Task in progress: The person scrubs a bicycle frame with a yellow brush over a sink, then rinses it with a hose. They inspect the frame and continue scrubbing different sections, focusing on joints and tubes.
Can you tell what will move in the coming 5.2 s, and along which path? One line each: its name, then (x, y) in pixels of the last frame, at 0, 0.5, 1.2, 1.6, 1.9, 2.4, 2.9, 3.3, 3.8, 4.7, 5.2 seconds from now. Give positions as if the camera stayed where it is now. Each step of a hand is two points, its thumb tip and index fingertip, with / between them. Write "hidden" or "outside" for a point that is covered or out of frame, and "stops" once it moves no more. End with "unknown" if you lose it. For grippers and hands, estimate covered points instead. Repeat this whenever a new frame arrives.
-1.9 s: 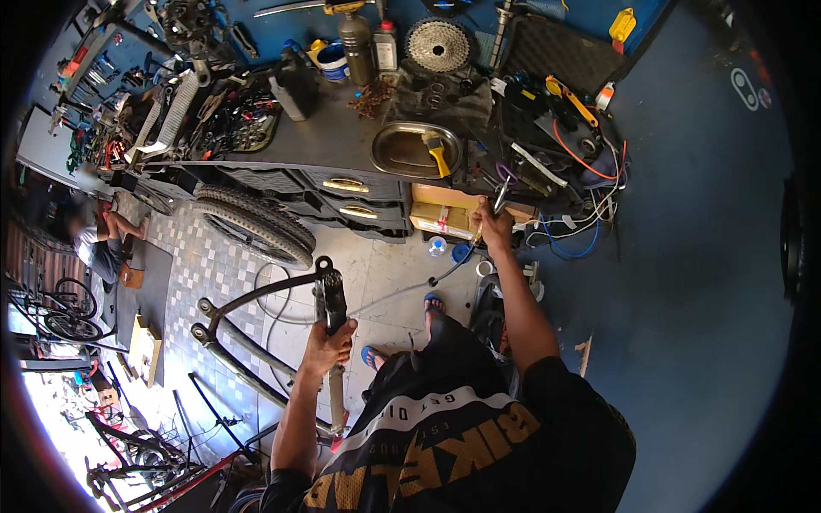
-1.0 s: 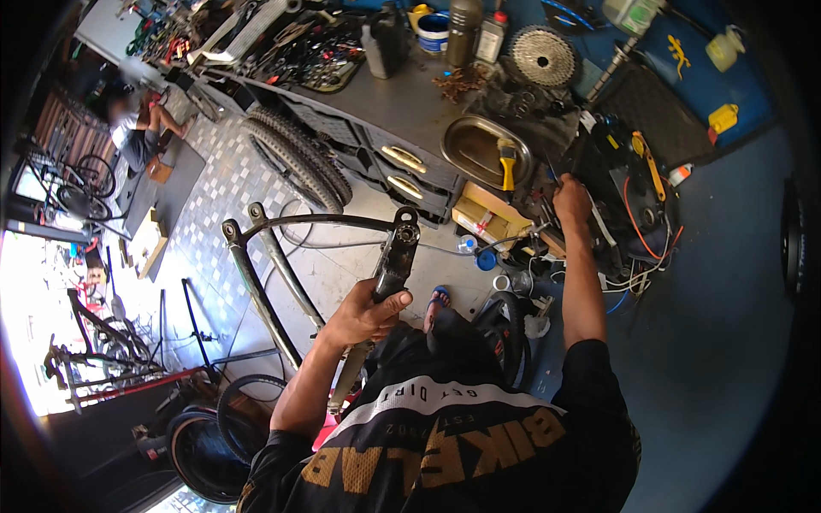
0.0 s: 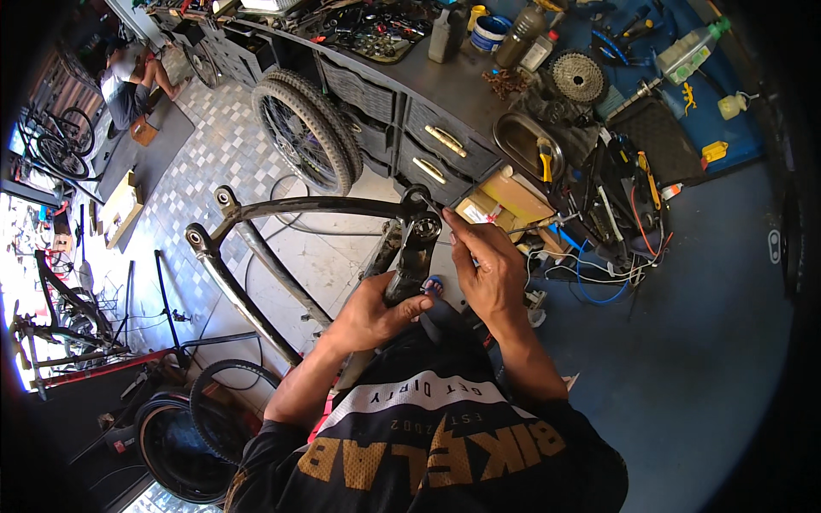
black bicycle rear frame triangle: (314, 205) (312, 205) (318, 202) (313, 206) (310, 204) (310, 215) (319, 229) (323, 236) (327, 238) (307, 229) (323, 227)
small knife with dark handle: (441, 212) (440, 211) (449, 221) (457, 222) (464, 214) (459, 212) (438, 213) (439, 217) (447, 221) (431, 224) (449, 224)
left hand: (432, 302)/(413, 303) (428, 309)/(412, 303) (433, 316)/(416, 301) (425, 317)/(404, 303) (421, 308)/(398, 297) (422, 297)/(399, 289) (413, 286)/(392, 279) (415, 288)/(394, 280) (419, 294)/(399, 284) (421, 306)/(403, 293) (423, 308)/(402, 295)
right hand: (456, 240)/(448, 211) (448, 242)/(443, 213) (472, 242)/(450, 220) (482, 238)/(458, 221) (496, 234)/(474, 215) (484, 240)/(464, 211) (462, 244)/(444, 214) (458, 250)/(445, 214) (469, 250)/(454, 218) (459, 254)/(436, 224) (469, 251)/(459, 220)

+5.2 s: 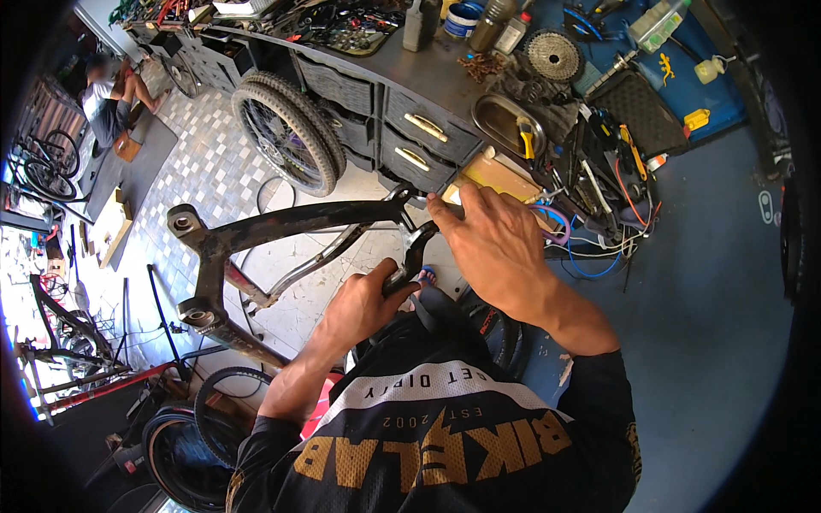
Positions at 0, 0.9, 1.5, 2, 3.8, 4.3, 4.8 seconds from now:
black bicycle rear frame triangle: (308, 217) (303, 201) (303, 196) (279, 199) (302, 208) (298, 198) (296, 195)
small knife with dark handle: (431, 200) (418, 199) (419, 201) (421, 197) (412, 203) (407, 186) (408, 193)
left hand: (414, 290)/(391, 279) (397, 301)/(385, 302) (398, 304)/(389, 285) (378, 297)/(367, 303) (403, 314)/(401, 310) (403, 300)/(394, 302) (403, 293)/(389, 303)
right hand: (454, 226)/(441, 196) (443, 233)/(421, 199) (445, 231)/(426, 200) (461, 225)/(432, 200) (439, 233)/(416, 203) (440, 212)/(415, 181) (438, 218)/(408, 189)

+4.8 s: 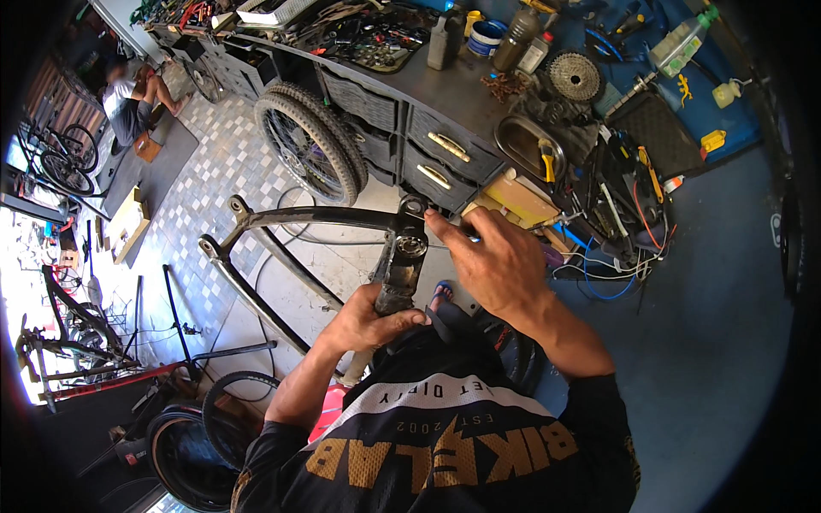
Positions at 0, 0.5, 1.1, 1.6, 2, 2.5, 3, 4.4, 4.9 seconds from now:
small knife with dark handle: (434, 219) (426, 207) (423, 204) (419, 206) (428, 202) (440, 216) (457, 218) (432, 223) (453, 225)
left hand: (425, 316)/(410, 324) (421, 299)/(408, 312) (422, 299)/(408, 308) (420, 298)/(402, 310) (425, 298)/(412, 310) (427, 306)/(413, 299) (424, 297)/(408, 286) (427, 322)/(423, 318) (427, 328)/(425, 322)
right hand: (462, 244)/(434, 216) (452, 242)/(432, 204) (441, 245)/(428, 202) (440, 245)/(422, 205) (445, 243)/(431, 201) (466, 245)/(445, 218) (486, 237)/(467, 217) (454, 243)/(437, 223) (481, 245)/(464, 228)

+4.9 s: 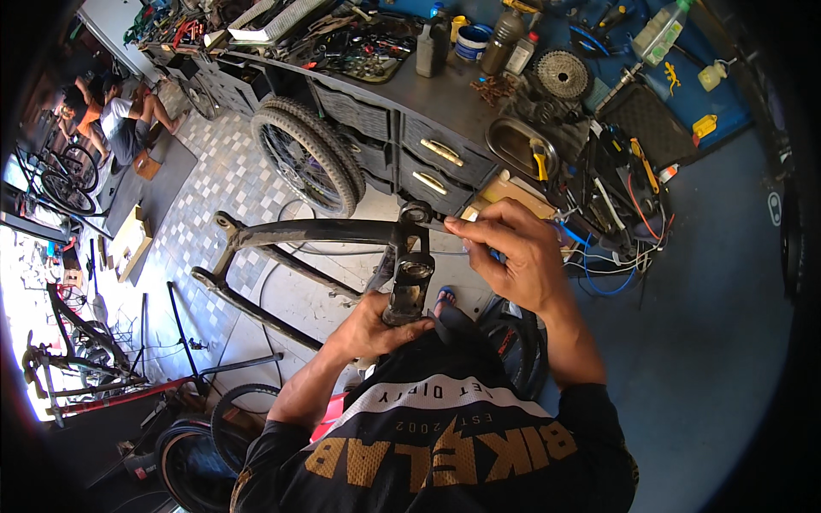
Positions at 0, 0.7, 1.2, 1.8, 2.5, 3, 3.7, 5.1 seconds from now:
left hand: (425, 329)/(423, 323) (427, 334)/(430, 323) (437, 341)/(437, 328) (430, 337)/(434, 324) (426, 335)/(430, 321) (426, 334)/(430, 319) (426, 332)/(430, 316) (429, 325)/(429, 316)
right hand: (473, 244)/(454, 229) (463, 258)/(445, 237) (479, 249)/(459, 226) (472, 262)/(457, 238) (476, 259)/(457, 240) (480, 253)/(459, 236) (478, 247)/(458, 232) (475, 245)/(456, 229)

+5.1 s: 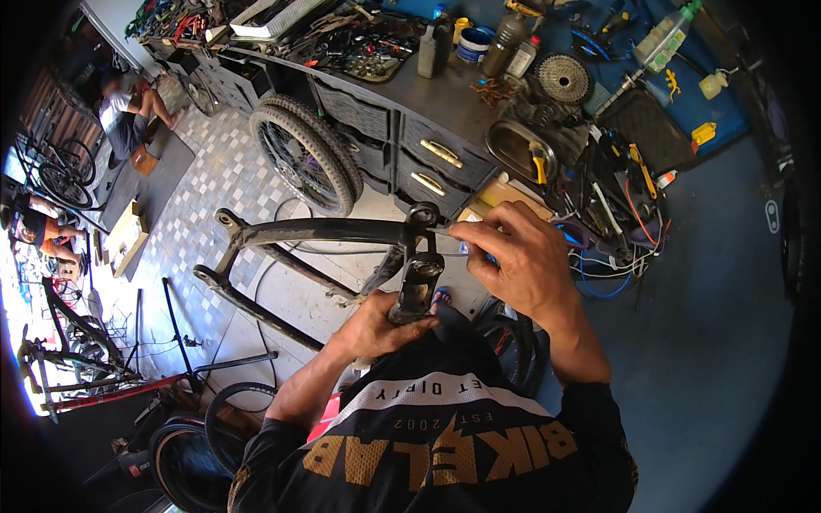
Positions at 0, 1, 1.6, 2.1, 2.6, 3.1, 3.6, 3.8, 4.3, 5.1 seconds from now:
black bicycle rear frame triangle: (328, 228) (326, 227) (323, 228) (305, 217) (325, 221) (303, 270) (260, 302) (249, 306) (234, 312) (220, 303)
metal air blow gun on hose: hidden hidden hidden hidden (562, 218) (545, 224) (488, 184) (346, 257) (273, 292) (288, 295)
small knife with dark handle: (448, 232) (443, 227) (437, 227) (556, 191) (585, 203) hidden hidden hidden hidden hidden
left hand: (427, 326)/(427, 317) (427, 324)/(426, 314) (428, 323)/(426, 314) (404, 294)/(390, 306) (419, 284)/(405, 289) (394, 305)/(377, 304) (333, 327)/(322, 327) (307, 330)/(299, 330) (280, 339)/(273, 337) (288, 330)/(279, 338)
right hand: (476, 246)/(457, 230) (472, 245)/(453, 227) (468, 243)/(445, 225) (557, 201)/(555, 188) (583, 209)/(586, 200) (538, 219)/(539, 220) (479, 202)/(481, 194) (344, 267)/(355, 246) (276, 302)/(286, 293) (290, 305)/(301, 290)

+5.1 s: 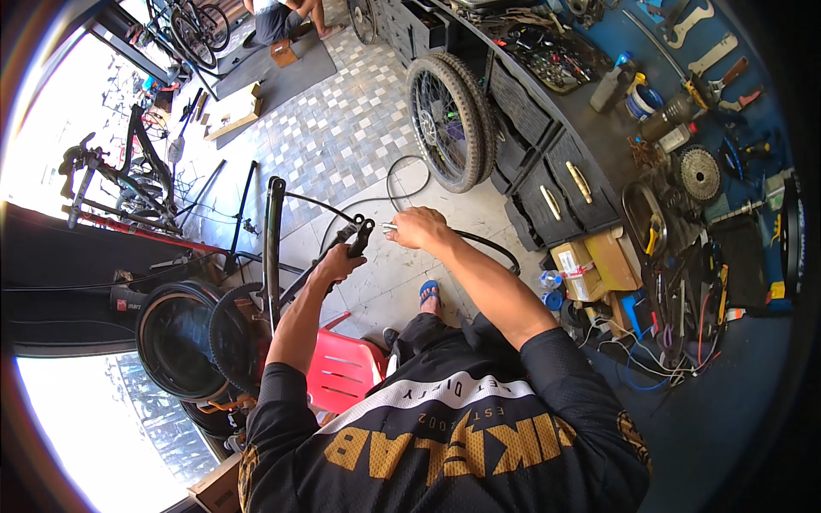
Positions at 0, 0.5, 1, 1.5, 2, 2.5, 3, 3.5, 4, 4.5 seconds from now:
black bicycle rear frame triangle: (316, 204) (324, 207) (317, 206) (332, 215) (454, 182) (548, 170) (551, 182) (528, 193) (544, 178) (596, 147)
metal air blow gun on hose: (395, 228) (400, 239) (401, 241) (464, 244) (659, 315) (656, 308) (656, 308) (656, 308) (656, 308) hidden
small knife with dark handle: hidden hidden hidden hidden hidden hidden (668, 308) (663, 243) (661, 241) (646, 254)
left hand: (365, 261)/(352, 264) (380, 262)/(366, 263) (376, 253)/(363, 254) (383, 256)/(372, 260) (496, 242)/(479, 247) (578, 241)/(560, 250) (595, 266)/(578, 269) (597, 271)/(577, 267) (603, 264)/(584, 263) (632, 236)/(613, 239)
right hand: (388, 239)/(403, 232) (389, 244)/(403, 241) (395, 244)/(408, 240) (450, 252)/(459, 244) (633, 305)/(628, 305) (612, 309)/(608, 322) (669, 306)/(671, 303) (664, 258)/(666, 242) (658, 253)/(660, 239) (647, 266)/(648, 252)

